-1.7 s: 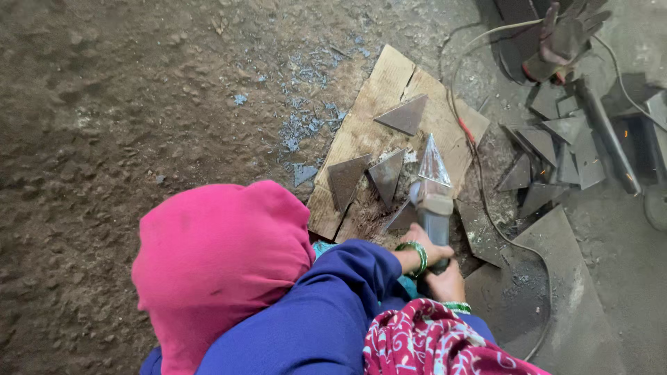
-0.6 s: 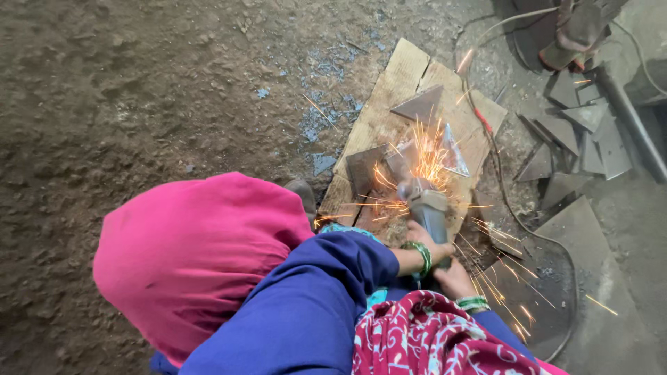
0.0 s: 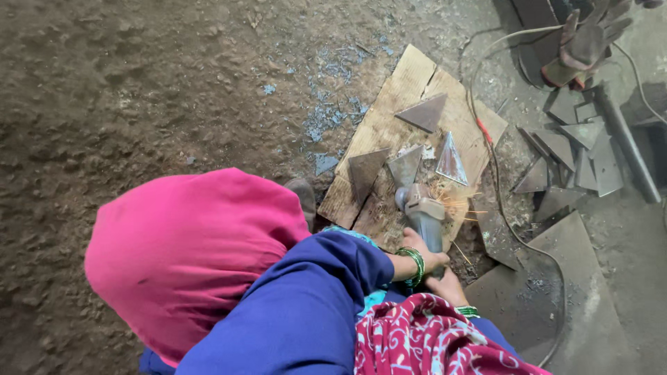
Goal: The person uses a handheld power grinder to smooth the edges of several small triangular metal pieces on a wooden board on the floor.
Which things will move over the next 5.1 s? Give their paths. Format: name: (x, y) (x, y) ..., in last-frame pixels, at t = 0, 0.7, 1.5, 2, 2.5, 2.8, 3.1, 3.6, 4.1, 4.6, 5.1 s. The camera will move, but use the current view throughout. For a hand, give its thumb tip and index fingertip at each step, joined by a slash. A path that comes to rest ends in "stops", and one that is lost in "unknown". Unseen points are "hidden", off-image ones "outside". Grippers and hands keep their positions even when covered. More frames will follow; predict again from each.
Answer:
gray handheld angle grinder: (427, 225) (419, 198) (439, 188) (439, 193) (407, 207) (413, 229) (407, 196) (409, 205) (423, 247) (427, 227) (431, 239)
left hand: (445, 257)/(410, 232) (447, 218)/(402, 205) (462, 209)/(416, 189) (464, 213)/(416, 198) (431, 232)/(397, 218) (438, 255)/(405, 241) (434, 221)/(407, 214) (434, 229)/(404, 219) (447, 279)/(410, 261) (445, 260)/(412, 236) (455, 272)/(415, 242)
right hand: (427, 277)/(436, 264) (429, 248)/(448, 221) (435, 233)/(442, 224) (433, 240)/(449, 229) (412, 257)/(435, 239) (418, 275)/(443, 258) (418, 248)/(441, 231) (419, 258)/(440, 239) (424, 300)/(443, 286) (428, 274)/(436, 263) (438, 289)/(440, 277)

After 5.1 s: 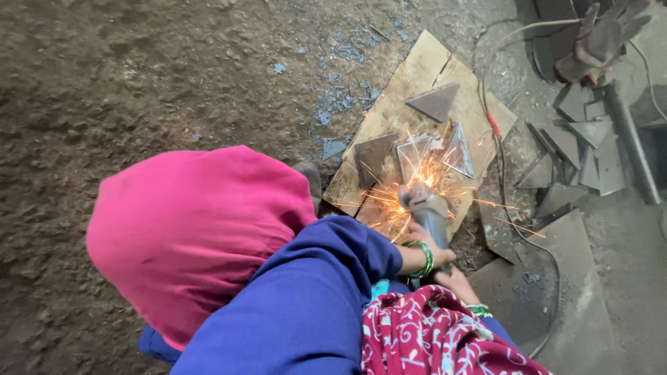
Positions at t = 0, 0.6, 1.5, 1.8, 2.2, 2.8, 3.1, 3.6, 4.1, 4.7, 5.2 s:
gray handheld angle grinder: (430, 222) (433, 202) (425, 206) (431, 185) (434, 184) (434, 175) (419, 215) (418, 205) (415, 185) (409, 190) (415, 187)
left hand: (452, 254)/(414, 224) (451, 231)/(418, 207) (448, 235)/(407, 213) (456, 206)/(408, 189) (452, 207)/(413, 187) (453, 204)/(415, 182) (441, 241)/(400, 220) (439, 236)/(400, 215) (436, 206)/(399, 191) (432, 213)/(404, 202) (439, 212)/(404, 197)
right hand: (433, 271)/(435, 260) (434, 249)/(434, 244) (425, 258)/(445, 241) (427, 223)/(452, 218) (425, 230)/(452, 212) (425, 224)/(452, 211) (421, 265)/(444, 248) (418, 257)/(443, 237) (416, 236)/(440, 218) (413, 238)/(435, 223) (417, 237)/(435, 219)

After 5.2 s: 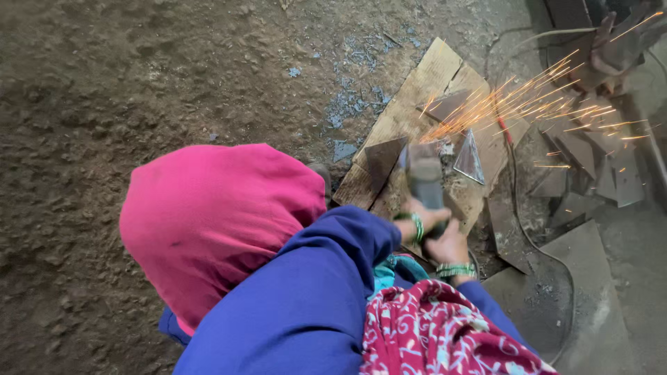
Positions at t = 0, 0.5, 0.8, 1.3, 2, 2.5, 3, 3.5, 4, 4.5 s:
gray handheld angle grinder: (426, 186) (432, 208) (447, 194) (449, 173) (453, 172) (452, 184) (441, 198) (429, 200) (431, 195) (438, 188)
left hand: (449, 212)/(414, 196) (449, 239)/(411, 215) (465, 223)/(429, 196) (470, 200)/(436, 176) (468, 201)/(434, 177) (470, 211)/(433, 183) (461, 228)/(417, 200) (450, 225)/(412, 204) (452, 220)/(411, 198) (455, 213)/(417, 192)
right hand: (426, 237)/(445, 220) (427, 255)/(445, 241) (440, 240)/(448, 227) (441, 218)/(444, 222) (443, 220)/(445, 218) (443, 230)/(447, 222) (435, 249)/(457, 230) (427, 249)/(449, 233) (431, 247)/(455, 228) (428, 235)/(458, 224)

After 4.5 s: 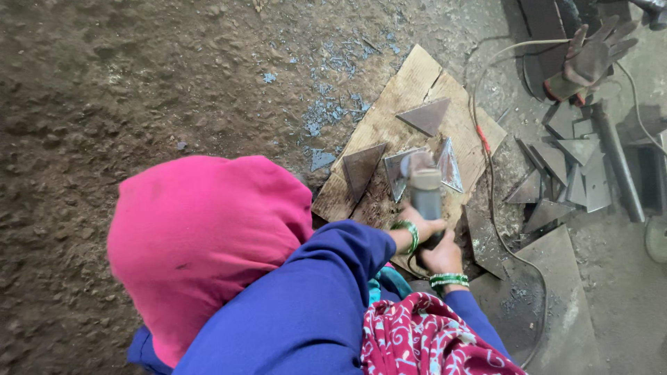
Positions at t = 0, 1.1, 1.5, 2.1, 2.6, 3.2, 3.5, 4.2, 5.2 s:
gray handheld angle grinder: (426, 198) (415, 197) (416, 203) (416, 204) (410, 201) (421, 201) (426, 229) (436, 225) (433, 207)
left hand: (443, 223)/(407, 202) (436, 223)/(403, 204) (435, 230)/(407, 214) (436, 229)/(404, 210) (431, 224)/(399, 210) (442, 227)/(406, 209) (442, 259)/(403, 234) (452, 260)/(418, 228) (452, 239)/(415, 210)
right hand: (417, 245)/(446, 233) (408, 247)/(438, 230) (412, 254)/(439, 238) (415, 255)/(441, 238) (414, 249)/(435, 233) (419, 253)/(442, 235) (422, 282)/(444, 264) (433, 275)/(439, 257) (428, 252)/(432, 236)

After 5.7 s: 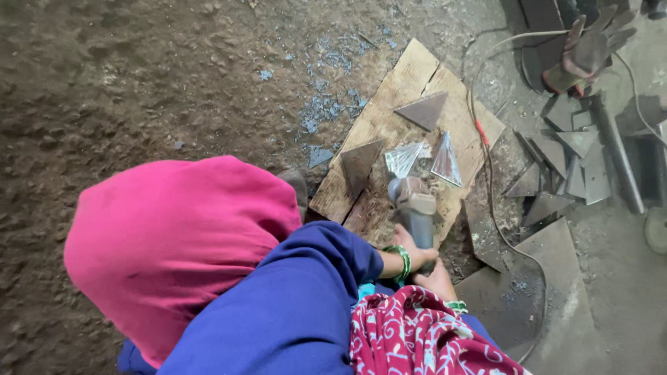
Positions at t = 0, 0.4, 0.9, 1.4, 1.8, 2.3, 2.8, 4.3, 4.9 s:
gray handheld angle grinder: (419, 222) (430, 178) (431, 185) (421, 216) (423, 206) (413, 189) (411, 194) (422, 205) (428, 193)
left hand: (436, 254)/(400, 228) (449, 205)/(413, 180) (450, 211)/(414, 190) (440, 247)/(404, 226) (441, 237)/(405, 213) (434, 214)/(401, 199) (431, 220)/(394, 203) (437, 238)/(403, 212) (443, 225)/(408, 195)
right hand: (416, 274)/(425, 253) (420, 221)/(432, 209) (427, 231)/(435, 221) (420, 269)/(435, 251) (422, 260)/(443, 241) (416, 241)/(436, 221) (413, 247)/(435, 224) (416, 255)/(426, 235) (422, 237)/(429, 227)

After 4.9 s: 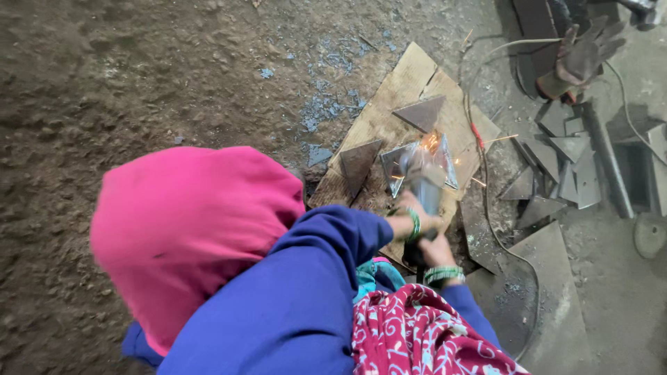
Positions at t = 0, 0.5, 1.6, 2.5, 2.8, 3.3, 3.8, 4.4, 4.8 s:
gray handheld angle grinder: (426, 194) (428, 184) (394, 185) (400, 170) (378, 174) (378, 177) (379, 168) (369, 188) (380, 197)
left hand: (441, 225)/(407, 196) (441, 213)/(405, 188) (415, 215)/(376, 191) (421, 189)/(382, 172) (407, 197)/(371, 188) (408, 195)/(376, 188) (402, 191)/(368, 180) (397, 205)/(375, 204) (406, 213)/(376, 206)
right hand: (420, 238)/(427, 228) (418, 230)/(420, 226) (398, 235)/(397, 220) (397, 219)/(404, 207) (390, 223)/(411, 204) (393, 224)/(413, 199) (381, 217)/(405, 199) (385, 237)/(404, 213) (391, 248)/(412, 220)

